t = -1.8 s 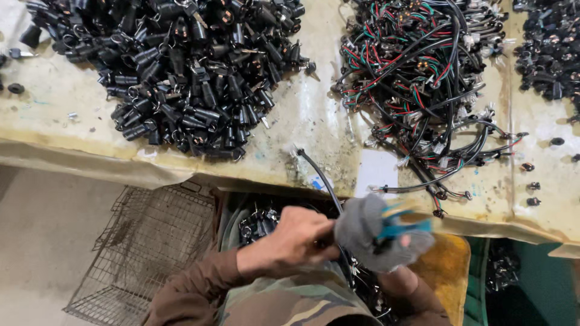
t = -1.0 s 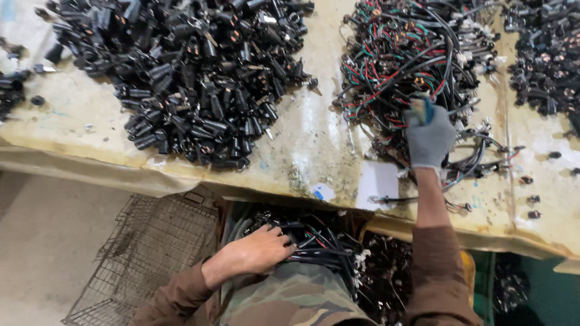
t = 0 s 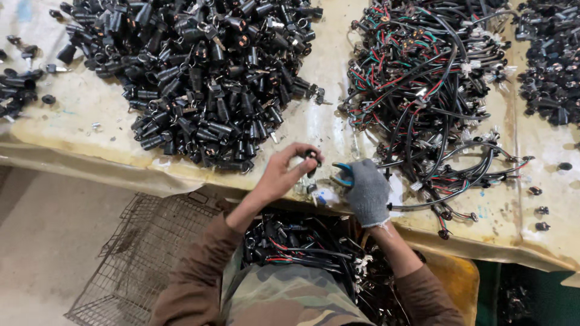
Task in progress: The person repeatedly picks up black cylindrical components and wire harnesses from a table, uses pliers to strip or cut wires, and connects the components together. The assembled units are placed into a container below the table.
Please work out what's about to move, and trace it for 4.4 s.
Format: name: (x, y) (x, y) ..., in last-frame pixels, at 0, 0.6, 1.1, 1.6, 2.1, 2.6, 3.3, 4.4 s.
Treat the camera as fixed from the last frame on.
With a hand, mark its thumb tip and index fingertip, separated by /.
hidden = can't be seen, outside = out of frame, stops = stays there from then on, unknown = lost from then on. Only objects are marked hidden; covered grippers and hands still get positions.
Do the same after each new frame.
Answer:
teal-handled pliers: (343, 174) (344, 228) (392, 230) (410, 160) (400, 171) (370, 134) (384, 146) (339, 230)
black cylindrical key switch: (312, 161) (316, 236) (327, 259) (280, 267) hidden hidden hidden hidden
black wire harness: hidden (295, 194) (316, 201) (311, 285) hidden hidden hidden hidden
black wire harness: hidden hidden hidden hidden hidden hidden (389, 111) (319, 174)
black cylindrical key switch: hidden hidden hidden hidden hidden hidden (301, 124) (285, 142)
left hand: (314, 164)/(316, 152) (325, 243)/(328, 229) (334, 267)/(332, 251) (290, 278)/(304, 267) (303, 217)/(309, 203) (315, 120)/(320, 100) (302, 135)/(299, 114) (320, 244)/(325, 226)
right hand: (344, 179)/(348, 170) (325, 235)/(324, 224) (396, 245)/(375, 248) (387, 152)/(385, 162) (398, 174)/(403, 163) (374, 130)/(371, 120) (360, 146)/(370, 139) (334, 228)/(330, 220)

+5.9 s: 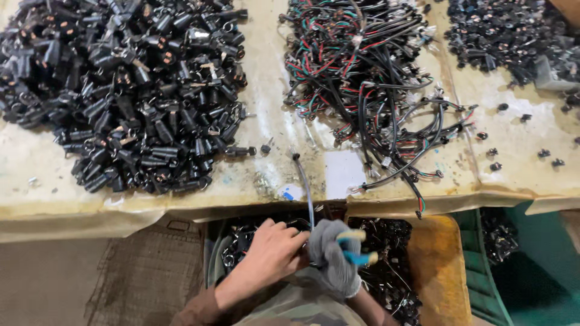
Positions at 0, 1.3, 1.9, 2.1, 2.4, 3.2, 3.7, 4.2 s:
teal-handled pliers: (354, 248) hidden (387, 82) (358, 134) (353, 153) (313, 110) (305, 81) (355, 106)
black wire harness: (308, 192) (300, 249) hidden hidden hidden hidden hidden hidden
black cylindrical key switch: hidden hidden hidden hidden hidden hidden (241, 101) (250, 109)
bunch of wire harnesses: (412, 145) (403, 124) (368, 108) (359, 129) (358, 133) (380, 112) stops
left hand: (306, 262)/(311, 245) (271, 283)/(281, 257) (271, 278)/(279, 254) (271, 278)/(279, 254) (270, 278)/(277, 253) (251, 85)/(244, 59) (249, 120)/(248, 101) (243, 123)/(244, 107)
right hand: (330, 239)/(327, 245) (421, 94)/(421, 95) (369, 78)/(366, 76) (335, 126)/(344, 127) (342, 154)/(354, 147) (305, 118)/(314, 106) (295, 87)/(311, 86) (342, 103)/(346, 114)

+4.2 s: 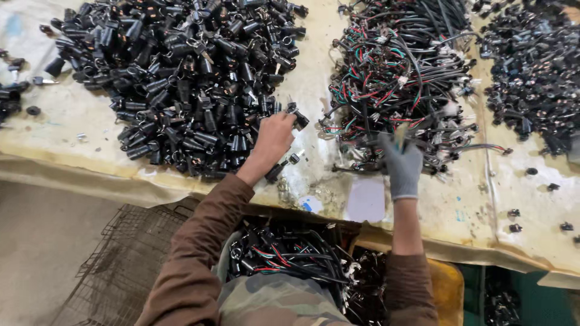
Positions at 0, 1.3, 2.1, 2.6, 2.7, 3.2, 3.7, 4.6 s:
teal-handled pliers: (400, 139) (411, 157) (335, 193) (326, 176) (327, 180) (314, 243) (378, 240) (351, 174)
black cylindrical key switch: hidden (280, 237) (287, 219) (290, 225) (293, 227) (290, 248) (314, 269) hidden
black wire harness: hidden (368, 174) hidden hidden hidden (267, 203) (331, 286) (308, 258)
left hand: (290, 130)/(294, 116) (280, 229)/(285, 234) (300, 236)/(303, 212) (302, 240)/(302, 226) (303, 237)/(304, 227) (302, 258)/(303, 244) (320, 276)/(320, 259) (272, 287)/(287, 266)
right hand: (389, 133)/(388, 144) (393, 160)/(407, 161) (338, 189)/(340, 175) (326, 184)/(330, 174) (325, 180)/(332, 174) (300, 247)/(303, 235) (380, 250)/(362, 252) (343, 170)/(351, 166)

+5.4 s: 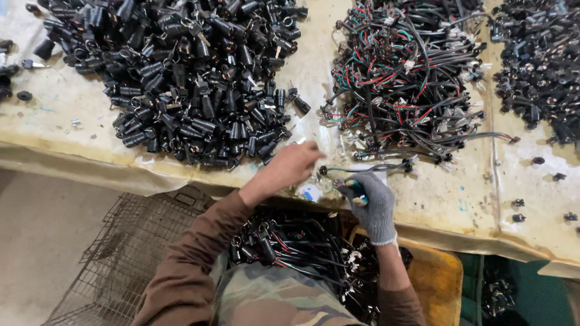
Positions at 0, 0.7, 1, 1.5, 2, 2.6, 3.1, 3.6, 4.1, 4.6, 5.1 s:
teal-handled pliers: (355, 191) (337, 183) (421, 241) (328, 238) (393, 244) (431, 214) (359, 189) (327, 182) (329, 171) (357, 188) (323, 210)
black cylindrical key switch: (300, 104) (302, 171) (307, 219) (302, 249) (323, 263) (269, 277) hidden hidden hidden hidden hidden
black wire harness: hidden hidden (402, 176) (299, 186) (321, 196) (342, 278) hidden hidden hidden hidden hidden
black cylindrical key switch: (275, 162) (275, 162) (275, 162) (275, 162) (275, 162) (275, 162) (275, 176) (283, 180) (284, 208) (284, 212) (292, 217)
black wire harness: (364, 169) (364, 169) (364, 169) (364, 169) (364, 169) (364, 169) (370, 181) (358, 184) (345, 186) (332, 189) (312, 167)
left hand: (312, 159)/(324, 153) (316, 178)/(303, 158) (323, 234)/(322, 223) (308, 265)/(305, 248) (328, 272)/(328, 253) (282, 288)/(292, 275) (271, 196)/(285, 177) (296, 191)/(298, 174) (291, 208)/(299, 210) (308, 223)/(311, 209) (306, 234)/(304, 215)
right hand: (339, 186)/(349, 177) (336, 184)/(342, 174) (363, 208)/(369, 204) (310, 257)/(313, 238) (379, 265)/(369, 261) (391, 204)/(388, 205) (346, 184)/(346, 180) (328, 190)/(327, 174) (334, 178)/(330, 166) (337, 185)/(340, 186) (301, 214)/(310, 205)

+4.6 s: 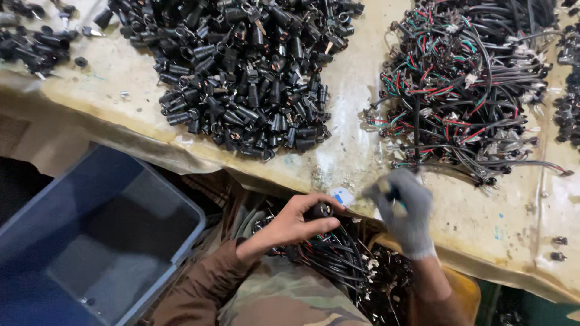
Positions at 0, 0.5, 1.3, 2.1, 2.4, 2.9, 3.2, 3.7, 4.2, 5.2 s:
teal-handled pliers: (391, 195) (354, 213) (421, 252) (373, 115) (449, 171) (355, 171) (361, 168) (366, 247) (446, 263) (477, 127)
black cylindrical key switch: (320, 211) (328, 216) (341, 272) hidden hidden hidden hidden hidden hidden hidden
black wire harness: (367, 192) (349, 167) (354, 210) hidden hidden hidden hidden hidden hidden hidden
black cylindrical key switch: hidden hidden hidden hidden (287, 131) (324, 200) (325, 214) (329, 239) (343, 247) hidden
black wire harness: hidden hidden hidden hidden hidden (339, 176) (343, 170) (352, 157) (366, 197) (373, 280)
left hand: (336, 223)/(340, 209) (332, 234)/(331, 213) (345, 281)/(347, 265) (312, 242)/(327, 221) (307, 151)/(306, 135) (322, 206)/(333, 201) (323, 218)/(328, 225) (339, 257)/(342, 238) (351, 260)/(357, 242) (315, 275)/(331, 266)
right hand: (370, 188)/(373, 190) (331, 213)/(342, 206) (415, 273)/(392, 270) (371, 119)/(376, 111) (413, 161)/(410, 156) (357, 177)/(362, 162) (356, 172)/(366, 167) (348, 247)/(351, 236) (416, 248)/(402, 254) (454, 119)/(472, 124)

